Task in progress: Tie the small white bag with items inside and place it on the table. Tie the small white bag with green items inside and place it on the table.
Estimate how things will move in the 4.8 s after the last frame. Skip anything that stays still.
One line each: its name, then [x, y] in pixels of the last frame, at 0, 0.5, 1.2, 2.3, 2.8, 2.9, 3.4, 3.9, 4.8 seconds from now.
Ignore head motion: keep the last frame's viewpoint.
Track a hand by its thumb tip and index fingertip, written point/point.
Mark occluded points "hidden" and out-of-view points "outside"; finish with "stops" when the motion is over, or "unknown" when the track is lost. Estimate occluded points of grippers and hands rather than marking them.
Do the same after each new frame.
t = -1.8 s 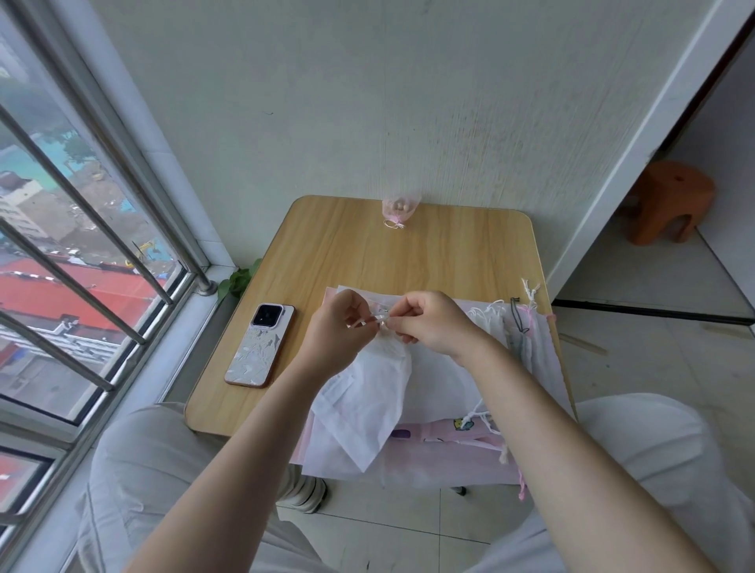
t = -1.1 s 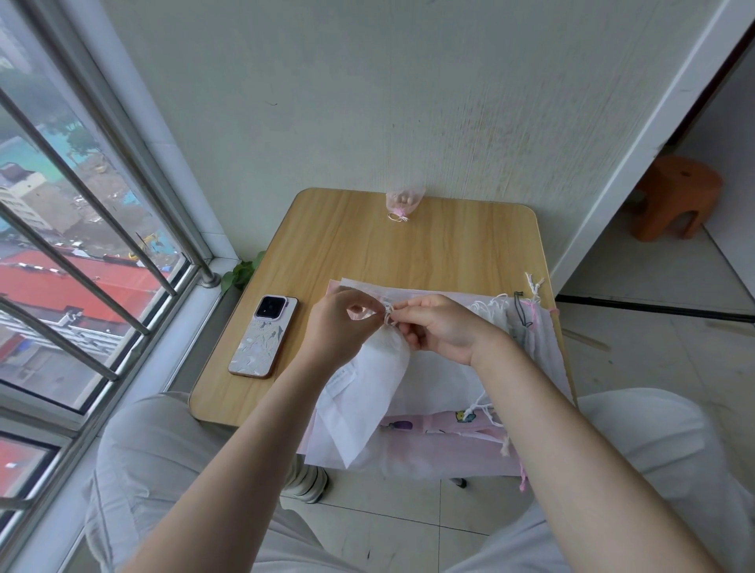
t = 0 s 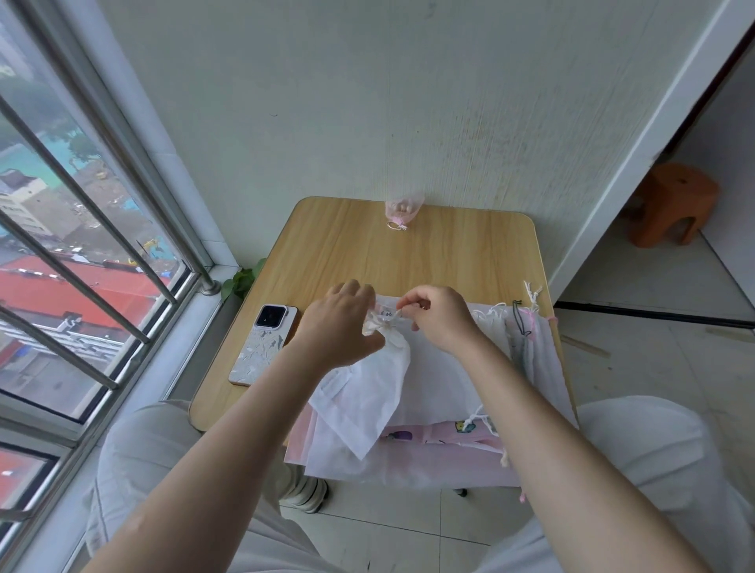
small white drawstring bag with pale packets: [363, 385] [397, 337] [394, 218] stops
small white drawstring bag with green packet: [434, 380] [434, 380] [426, 369] [381, 367] [380, 362] [380, 361] [394, 366] [399, 371] [394, 378]
left hand: [379, 329]/[372, 310] [383, 276]/[364, 287] [397, 337]/[392, 318] [329, 297]/[339, 308] [304, 301]/[314, 301] [302, 301]/[313, 301] [309, 293]/[317, 291] [327, 299]/[335, 294] [305, 311]/[319, 308]
right hand: [405, 306]/[397, 309] [428, 291]/[429, 297] [442, 314]/[434, 306] [385, 311]/[391, 320] [437, 276]/[444, 297] [445, 268]/[449, 287] [442, 275]/[443, 260] [413, 340]/[421, 334] [450, 278]/[456, 291]

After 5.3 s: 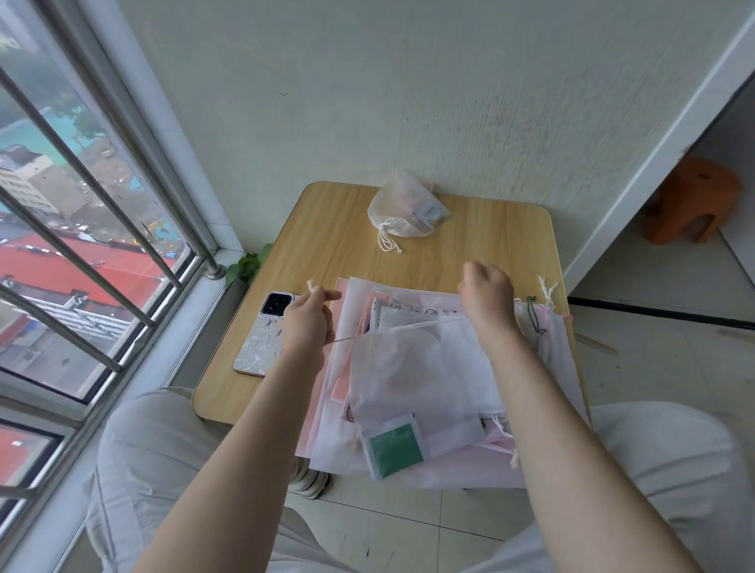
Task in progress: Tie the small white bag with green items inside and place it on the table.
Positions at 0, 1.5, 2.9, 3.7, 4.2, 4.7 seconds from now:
small white drawstring bag with green packet: [413, 392] [391, 385] [404, 401] stops
left hand: [318, 288]/[339, 299] [356, 309]/[334, 337] [398, 301]/[407, 312] [397, 317]/[401, 310] [399, 324]/[394, 318] [398, 314]/[394, 321]
right hand: [469, 270]/[474, 284] [379, 309]/[410, 329] [400, 320]/[407, 331] [396, 320]/[393, 319] [409, 322]/[409, 322] [447, 267]/[467, 291]

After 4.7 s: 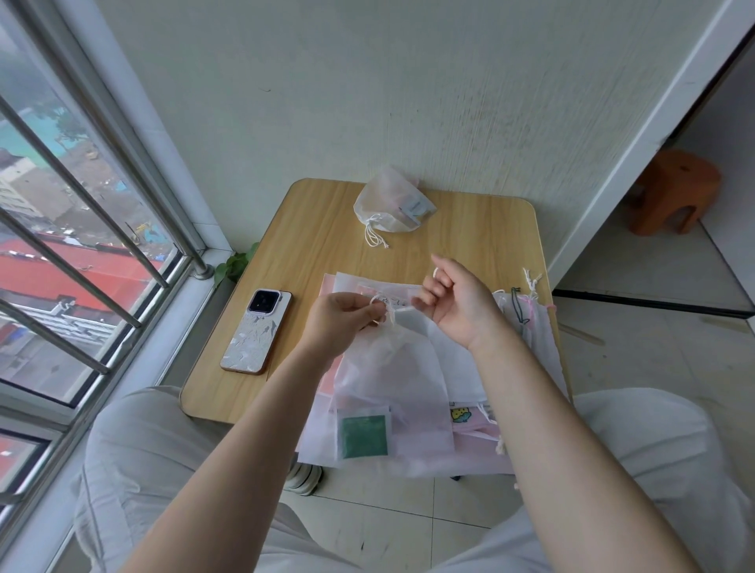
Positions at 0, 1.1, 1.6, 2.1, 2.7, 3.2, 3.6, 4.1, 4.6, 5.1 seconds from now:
small white drawstring bag with green packet: [392, 396] [389, 387] [379, 389] [376, 394] [381, 399] [388, 395] [391, 391] [378, 396] [399, 387] [363, 397]
left hand: [383, 307]/[379, 315] [371, 309]/[388, 303] [375, 292]/[382, 311] [385, 304]/[383, 317] [372, 309]/[381, 323] [371, 303]/[382, 318] [378, 305]/[373, 302] [381, 307]/[365, 311] [382, 316]/[370, 308] [377, 316]/[381, 312]
right hand: [431, 260]/[450, 282] [390, 319]/[389, 314] [387, 321]/[389, 320] [394, 303]/[387, 298] [375, 305]/[375, 306] [385, 305]/[389, 307] [375, 316]/[385, 304] [381, 319]/[391, 313] [383, 303]/[380, 298] [389, 314]/[389, 329]

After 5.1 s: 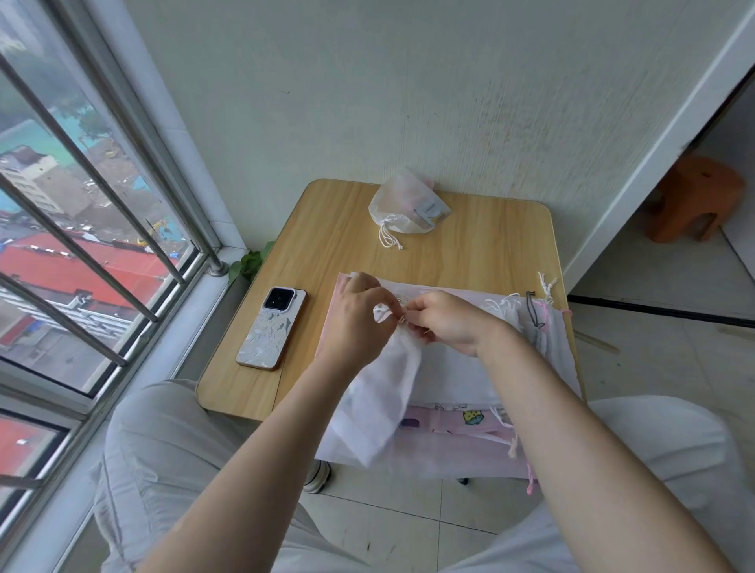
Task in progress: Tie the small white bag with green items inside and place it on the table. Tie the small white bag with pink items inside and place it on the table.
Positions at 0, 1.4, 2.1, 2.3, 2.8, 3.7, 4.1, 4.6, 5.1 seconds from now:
small white drawstring bag with green packet: [375, 396] [373, 365] [441, 209] [443, 220] stops
small white drawstring bag with pink items: [442, 376] [442, 376] [442, 376] [440, 364] [436, 355] [390, 384] [389, 388] [395, 389] [400, 395]
left hand: [391, 316]/[395, 312] [406, 313]/[402, 292] [398, 256]/[399, 260] [408, 322]/[406, 302] [420, 294]/[416, 296] [329, 282]/[332, 289] [306, 295]/[314, 300] [314, 287]/[329, 290] [351, 304]/[346, 330]
right hand: [403, 314]/[403, 329] [411, 275]/[415, 277] [436, 239]/[434, 244] [451, 308]/[453, 304] [422, 280]/[413, 272] [387, 300]/[405, 318] [429, 293]/[443, 315] [452, 262]/[457, 284] [433, 290]/[444, 300]

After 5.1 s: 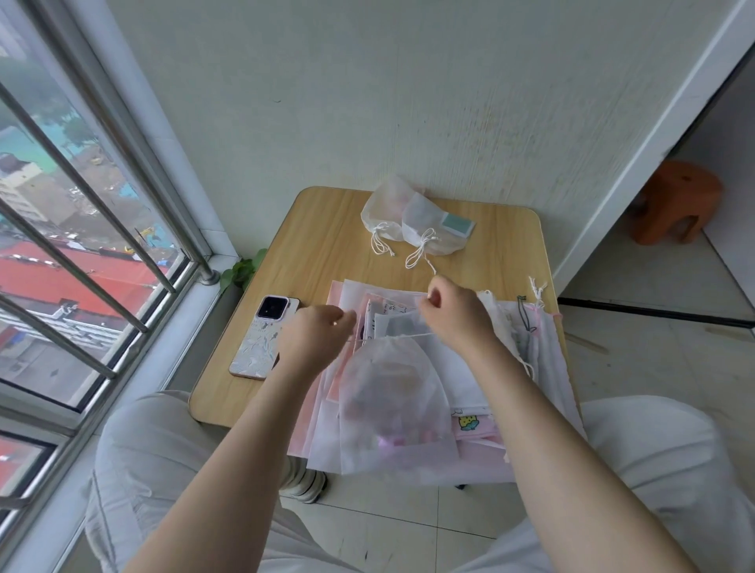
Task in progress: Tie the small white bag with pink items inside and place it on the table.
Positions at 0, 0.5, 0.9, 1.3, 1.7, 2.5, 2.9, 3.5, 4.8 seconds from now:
left hand: [345, 312]/[340, 338] [355, 320]/[331, 342] [338, 297]/[338, 304] [365, 308]/[349, 332] [364, 320]/[343, 351] [395, 321]/[401, 334] [404, 309]/[406, 338] [396, 325]/[399, 317] [380, 310]/[386, 322]
right hand: [426, 296]/[437, 307] [415, 315]/[439, 331] [431, 290]/[425, 288] [394, 327]/[419, 342] [396, 312]/[418, 331] [403, 299]/[404, 302] [398, 277]/[391, 309] [392, 329]/[399, 333] [428, 280]/[442, 299]

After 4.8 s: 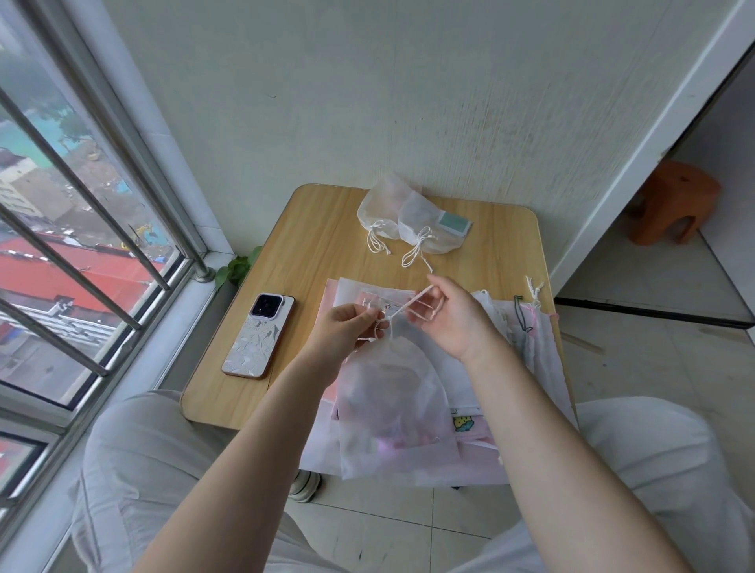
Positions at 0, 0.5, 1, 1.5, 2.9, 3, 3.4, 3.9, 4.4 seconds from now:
left hand: [375, 309]/[381, 321] [351, 309]/[358, 318] [297, 298]/[294, 300] [369, 321]/[365, 328] [394, 310]/[399, 324] [384, 304]/[397, 322] [373, 315]/[380, 323] [382, 309]/[368, 305] [383, 323]/[380, 314]
right hand: [424, 278]/[438, 298] [408, 304]/[415, 307] [397, 337]/[403, 335] [391, 332]/[398, 333] [380, 270]/[381, 244] [383, 277]/[399, 231] [390, 317]/[387, 317] [379, 327]/[391, 319] [385, 316]/[391, 312]

